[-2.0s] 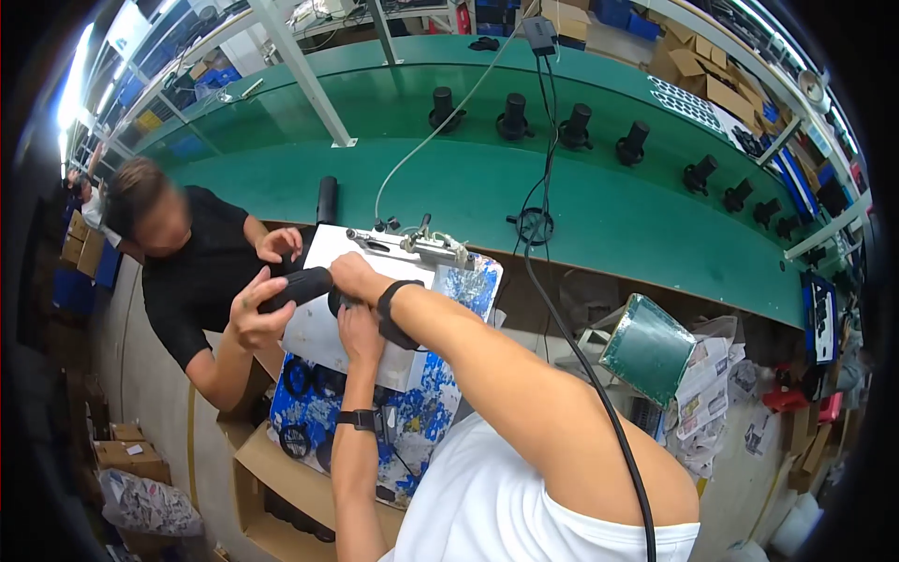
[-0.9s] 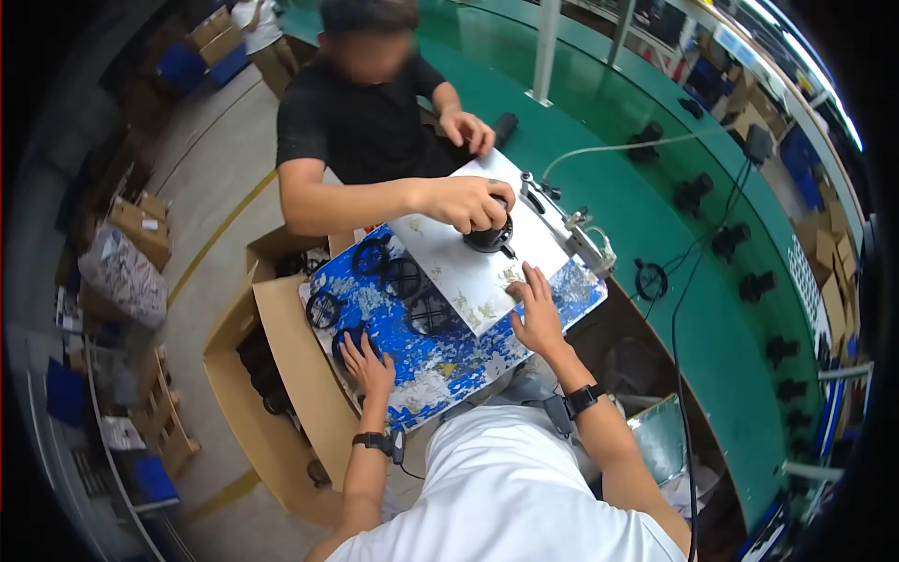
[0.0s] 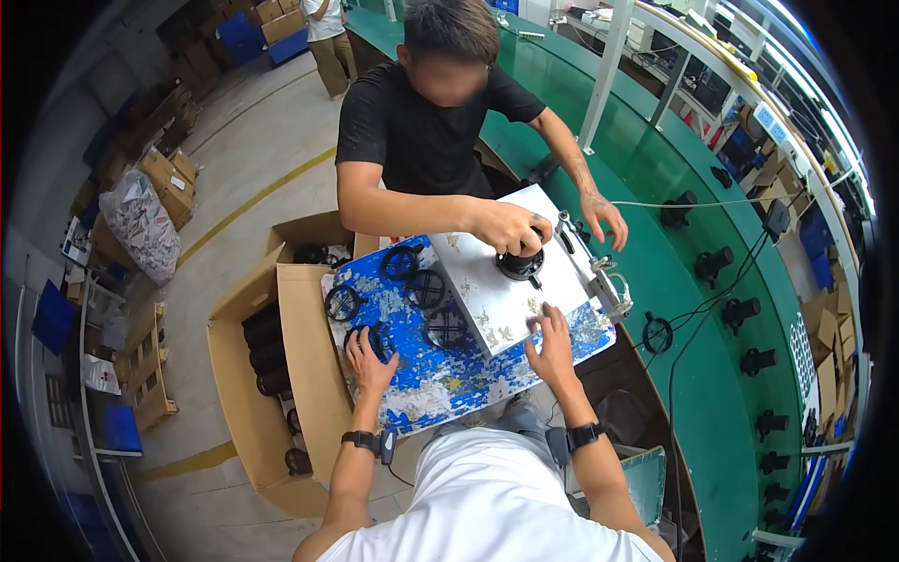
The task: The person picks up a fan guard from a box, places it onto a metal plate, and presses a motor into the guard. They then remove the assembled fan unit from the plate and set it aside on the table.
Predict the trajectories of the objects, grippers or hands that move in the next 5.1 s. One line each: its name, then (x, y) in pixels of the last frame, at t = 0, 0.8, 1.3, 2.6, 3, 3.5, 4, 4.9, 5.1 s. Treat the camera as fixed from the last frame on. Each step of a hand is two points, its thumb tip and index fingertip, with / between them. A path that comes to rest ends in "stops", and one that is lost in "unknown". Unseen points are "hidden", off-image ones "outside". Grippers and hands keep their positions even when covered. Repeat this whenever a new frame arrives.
black ring fan guard: (367, 343) (552, 335) (537, 337) (553, 289) (530, 297) (535, 299) (540, 257) (534, 250) (534, 250)
left hand: (397, 357)/(368, 328) (496, 328)/(503, 303) (508, 254)/(516, 247) (546, 303)/(519, 268) (516, 282)/(518, 282) (518, 294)/(519, 300) (526, 259)/(523, 239) (533, 279)/(498, 235) (537, 283)/(504, 238)
right hand: (533, 343)/(534, 324) (532, 347)/(541, 329) (530, 336)/(542, 321) (547, 308)/(559, 291) (528, 293)/(528, 284) (533, 303)/(534, 297) (536, 264)/(543, 240) (615, 227)/(607, 224) (617, 248)/(608, 254)

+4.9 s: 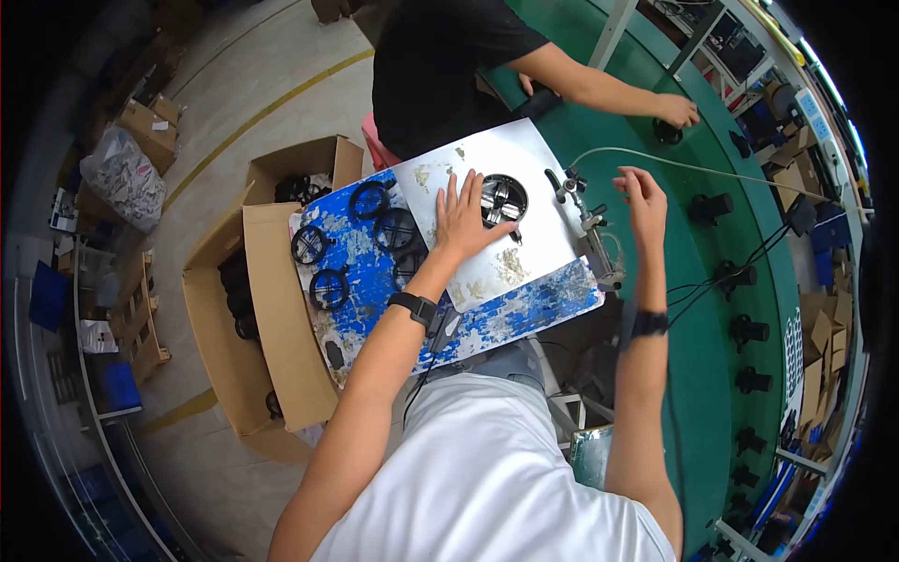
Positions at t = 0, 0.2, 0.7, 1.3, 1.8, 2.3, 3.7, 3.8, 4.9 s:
black ring fan guard: (501, 200) (501, 200) (502, 205) (509, 193) (488, 55) stops
black ring fan guard: (409, 270) (409, 270) (409, 270) (409, 270) (409, 270) (421, 271) (476, 311) (473, 296) (498, 285)
left hand: (511, 230)/(475, 177) (516, 234)/(482, 181) (508, 236)/(505, 212) (510, 226)/(508, 225) (474, 258)/(480, 238) (424, 291)/(411, 268) (455, 310)/(459, 307) (456, 298)/(461, 298) (491, 300)/(511, 305)
right hand: (612, 181)/(604, 176) (613, 203)/(602, 207) (526, 193)/(536, 182) (512, 181)/(513, 173) (532, 225)/(543, 211) (501, 287)/(498, 281) (480, 313)/(485, 284) (511, 301)/(492, 275) (503, 287)/(498, 265)

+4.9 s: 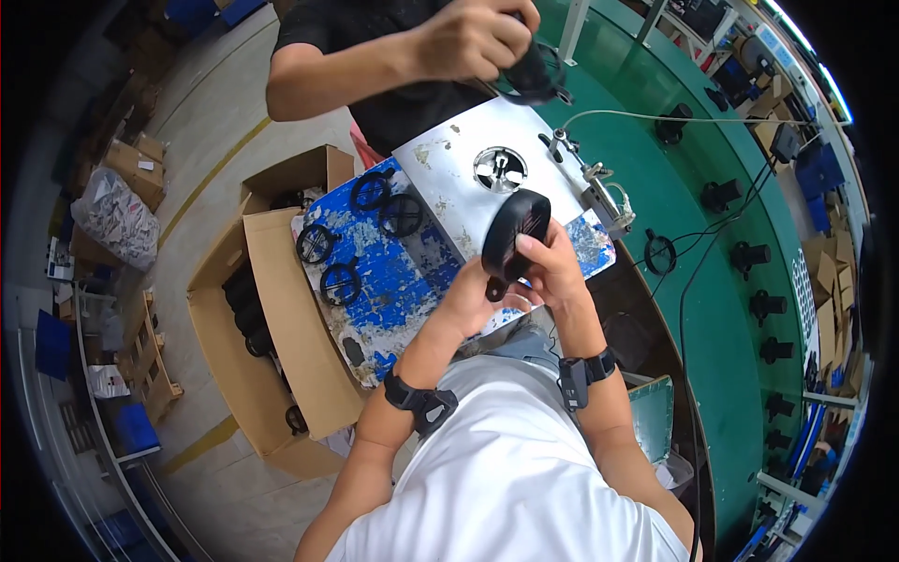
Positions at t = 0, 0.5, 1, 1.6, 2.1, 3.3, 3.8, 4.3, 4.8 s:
black ring fan guard: (515, 236) (519, 236) (550, 211) (499, 174) (493, 173) (434, 210) (418, 365) (344, 281) hidden
left hand: (510, 252)/(531, 256) (503, 231)/(504, 224) (548, 212)/(536, 186) (489, 179)/(482, 149) (511, 197)/(466, 153) (452, 214)/(408, 191) (440, 351)/(389, 364) (354, 272)/(337, 276) (360, 249)/(355, 248)
right hand: (522, 234)/(511, 218) (520, 243)/(526, 220) (555, 212)/(557, 197) (512, 162)/(509, 145) (562, 183)/(555, 177) (591, 184)/(587, 168) (645, 141)/(638, 133) (394, 206)/(366, 199) (388, 189)/(368, 175)

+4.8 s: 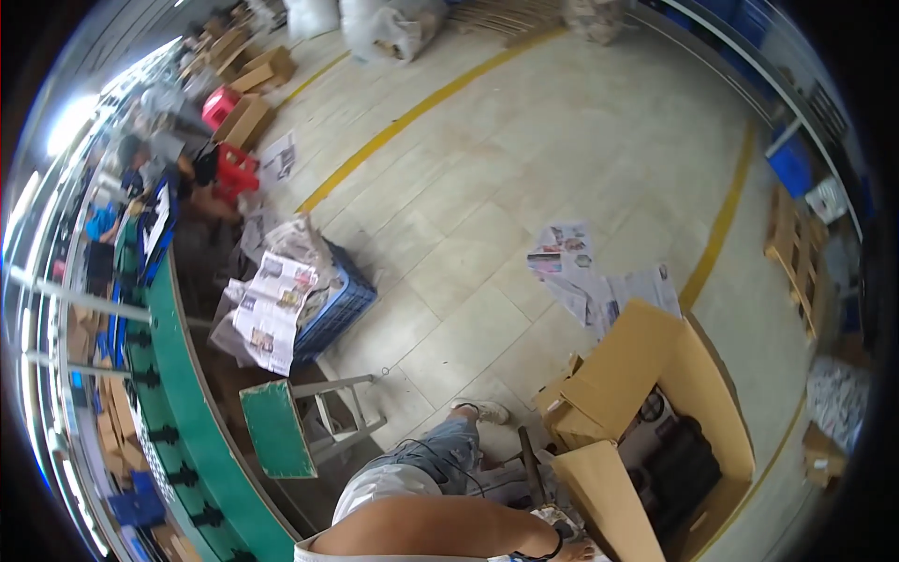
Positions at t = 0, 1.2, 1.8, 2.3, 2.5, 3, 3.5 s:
black ring fan guard: hidden (534, 521) (671, 467) hidden hidden hidden hidden
left hand: outside/(573, 561) (516, 522)/(538, 502) (651, 483)/(644, 465) (462, 367)/(460, 363) (430, 367)/(432, 364) (537, 409)/(534, 407) (492, 364)/(495, 362)
right hand: outside outside/(608, 559) outside (650, 541)/(666, 533) (571, 538)/(578, 530) (397, 472)/(395, 468) (376, 425)/(376, 418)

